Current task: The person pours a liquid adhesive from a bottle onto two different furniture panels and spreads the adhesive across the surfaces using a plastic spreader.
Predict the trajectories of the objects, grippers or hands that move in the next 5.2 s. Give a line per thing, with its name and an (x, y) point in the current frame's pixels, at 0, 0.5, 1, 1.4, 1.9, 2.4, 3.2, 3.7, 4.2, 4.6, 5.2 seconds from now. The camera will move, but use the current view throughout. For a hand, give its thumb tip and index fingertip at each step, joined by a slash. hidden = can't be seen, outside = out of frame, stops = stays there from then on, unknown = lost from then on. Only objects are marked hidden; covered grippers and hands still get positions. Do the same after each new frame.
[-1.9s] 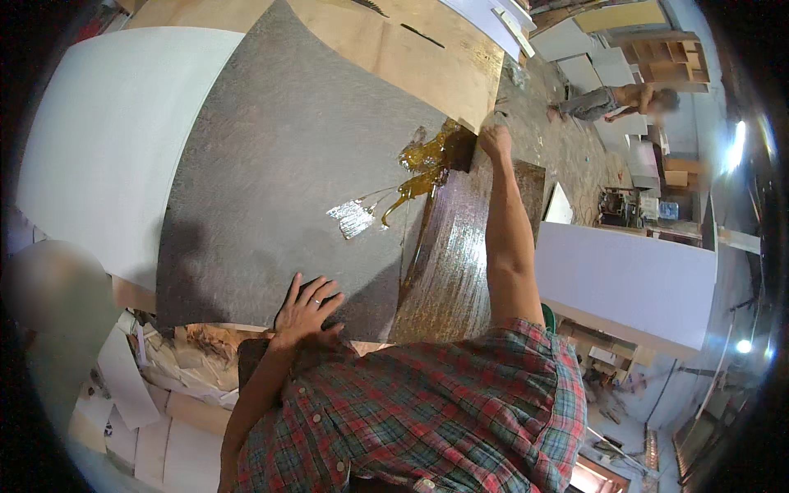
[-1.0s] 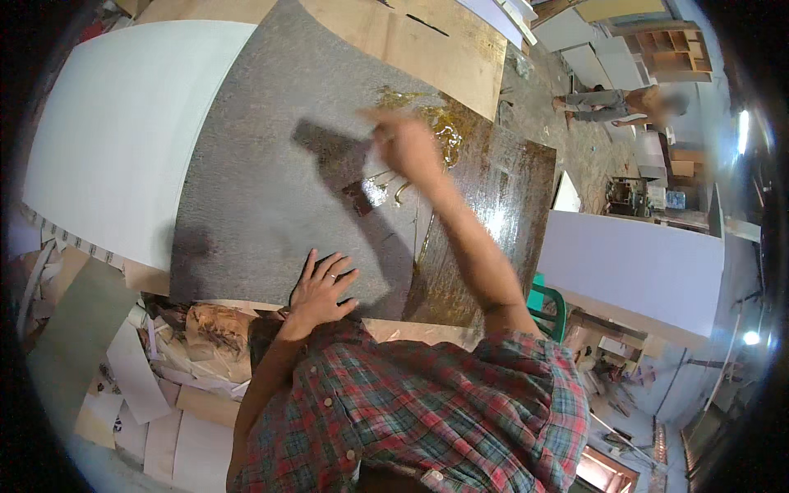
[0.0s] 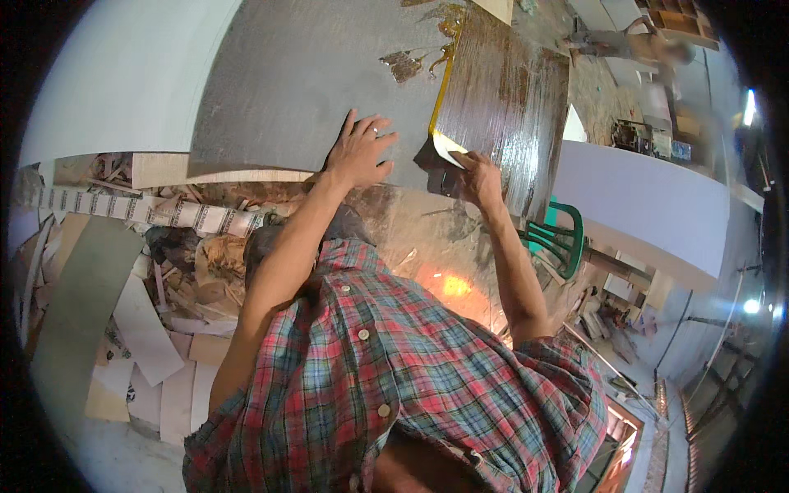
white plastic glue spreader: (449, 150) (435, 191) (439, 199) (472, 25) outside outside outside outside outside outside (451, 23)
left hand: (388, 164)/(394, 136) (384, 159)/(396, 131) (378, 159)/(392, 131) (366, 158)/(374, 139) (371, 171)/(371, 149) stops
right hand: (462, 172)/(455, 153) (456, 213)/(449, 197) (466, 204)/(458, 204) (500, 41)/(492, 36) (464, 13)/outside (450, 12)/outside (465, 2)/outside (444, 3)/outside outside outside (471, 29)/(467, 25)

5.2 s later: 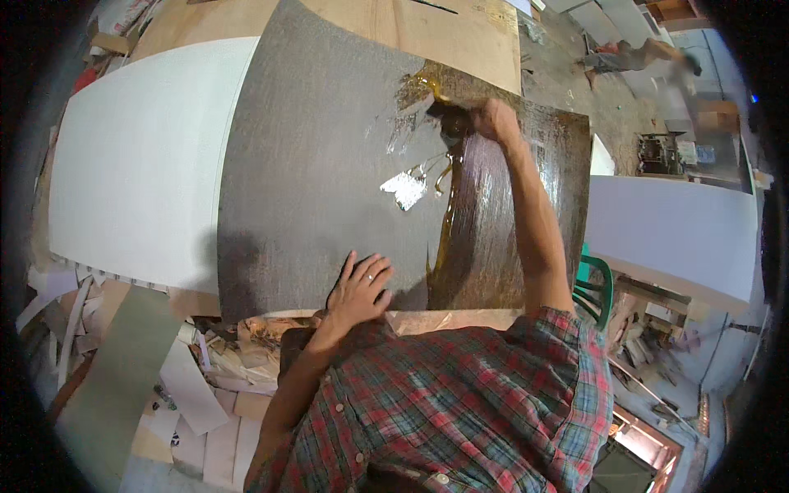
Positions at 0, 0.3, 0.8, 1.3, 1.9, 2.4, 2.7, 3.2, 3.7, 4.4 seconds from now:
white plastic glue spreader: (456, 107) (448, 208) (430, 296) (447, 293) (377, 101) (339, 253) (346, 246) (410, 70) (420, 82) (415, 71)
left hand: (388, 291)/(389, 269) (389, 285)/(393, 262) (356, 285)/(369, 258) unknown
right hand: (478, 113)/(473, 106) (466, 225)/(456, 210) (447, 310)/(440, 297) (478, 292)/(472, 296) (390, 126)/(386, 112) (363, 273)/(342, 250) (368, 263)/(350, 244) (426, 84)/(412, 67) (430, 103)/(416, 80) (420, 88)/(409, 69)

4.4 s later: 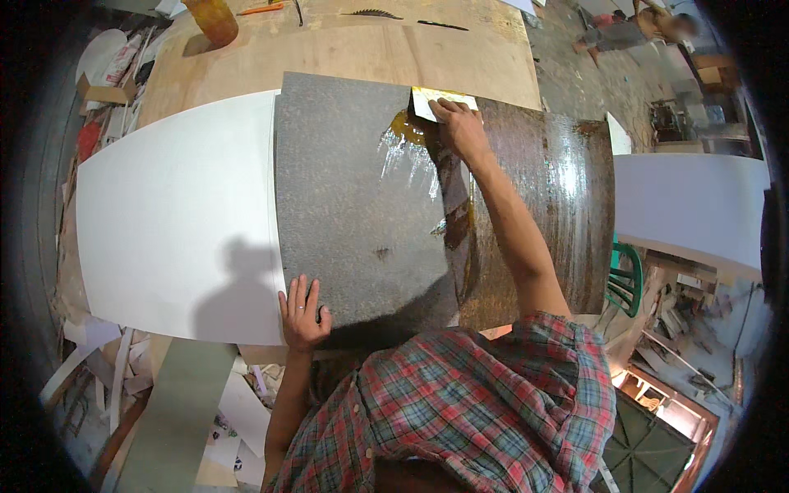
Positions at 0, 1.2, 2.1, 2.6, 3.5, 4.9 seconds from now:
white plastic glue spreader: (440, 105) (447, 108) (483, 89) (453, 166) (460, 291) (461, 298)
left hand: (323, 310)/(315, 283) (322, 309)/(315, 284) (322, 309)/(314, 284) (322, 301)/(314, 275) (312, 307)/(299, 283) (214, 347)/(202, 338)
right hand: (448, 121)/(434, 103) (455, 124)/(441, 106) (489, 96)/(487, 85) (474, 182)/(469, 169) (478, 308)/(470, 291) (479, 313)/(470, 298)

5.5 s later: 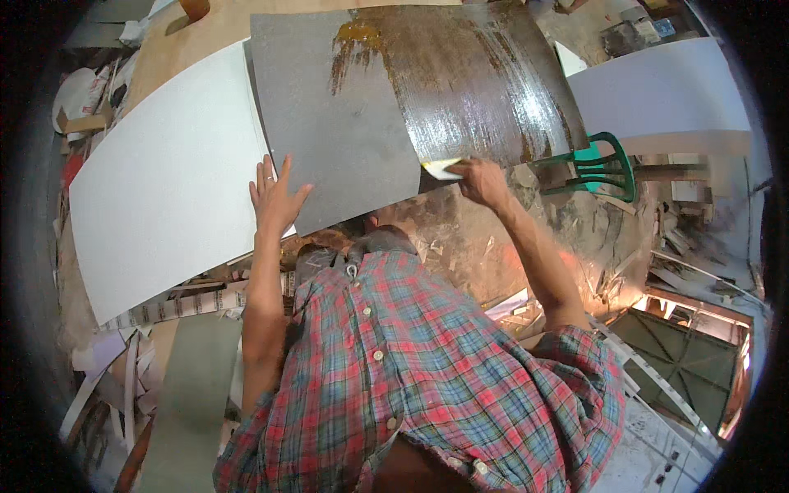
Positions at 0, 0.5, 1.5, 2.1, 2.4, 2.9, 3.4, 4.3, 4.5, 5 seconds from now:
white plastic glue spreader: (445, 169) (456, 125) (350, 30) (326, 115) outside (379, 62) (423, 191) (313, 51) (314, 21) (320, 25)
left hand: (304, 188)/(285, 156) (310, 192)/(289, 163) (310, 208)/(293, 182) (311, 202)/(294, 177) (311, 200)/(293, 174) (312, 197)/(293, 168) unknown
right hand: (465, 179)/(452, 167) (482, 128)/(470, 123) (359, 38)/(345, 31) (334, 113)/(323, 107) (382, 5)/(383, 5) (400, 66)/(397, 61) (443, 201)/(424, 190) (325, 57)/(308, 49) (330, 29)/(311, 21) (328, 35)/(316, 31)

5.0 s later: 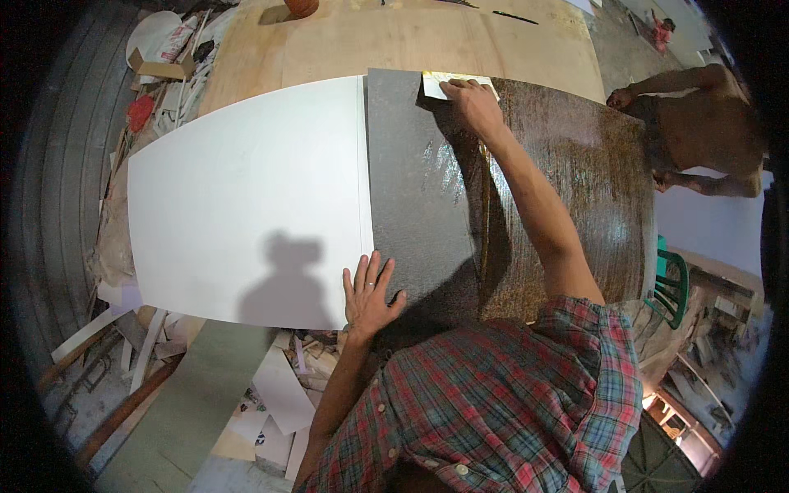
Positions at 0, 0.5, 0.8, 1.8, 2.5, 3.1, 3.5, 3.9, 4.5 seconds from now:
white plastic glue spreader: (454, 86) (453, 92) (414, 210) (488, 78) (483, 221) (490, 332) (445, 102) (427, 87) (419, 92)
right hand: (461, 103)/(448, 91) (455, 104)/(443, 93) (433, 208)/(417, 192) (484, 82)/(473, 73) (507, 237)/(496, 226) (516, 338)/(513, 339) (468, 120)/(454, 99) (449, 106)/(428, 87) (428, 106)/(413, 94)

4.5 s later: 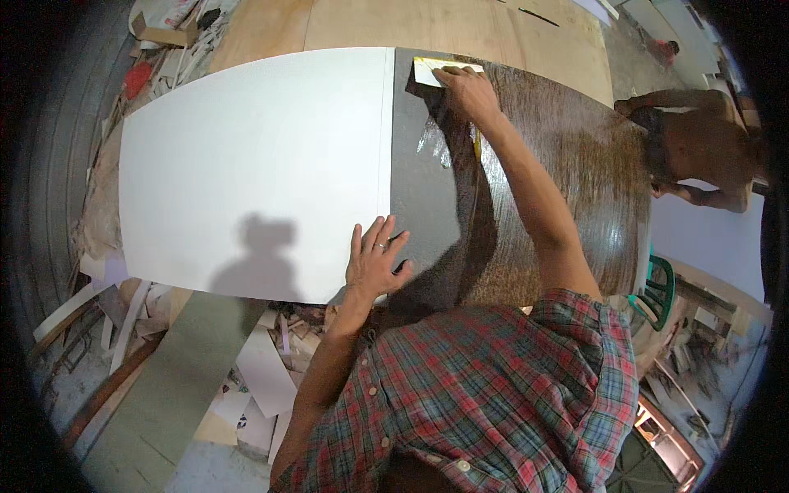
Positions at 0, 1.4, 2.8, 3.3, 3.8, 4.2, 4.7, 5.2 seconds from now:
white plastic glue spreader: (444, 73) (466, 51) (499, 165) (492, 244) (498, 383) (506, 392) (552, 340) (571, 314)
grey-brown laminate sheet: (526, 187) (526, 187) (526, 187) (527, 184) (529, 196) (517, 186) (486, 161) (520, 156)
left hand: (408, 263)/(405, 234) (412, 261)/(408, 231) (404, 250)/(407, 224) (404, 255)/(406, 233) (409, 182)/(397, 171) (384, 191)/(378, 186) (420, 266)/(412, 274) (531, 290)/(528, 298)
right hand: (452, 87)/(438, 74) (474, 58)/(480, 58) (536, 192)/(523, 173) (502, 265)/(490, 242) (499, 393)/(503, 386) (504, 403)/(508, 390) (557, 350)/(557, 335) (580, 323)/(578, 313)

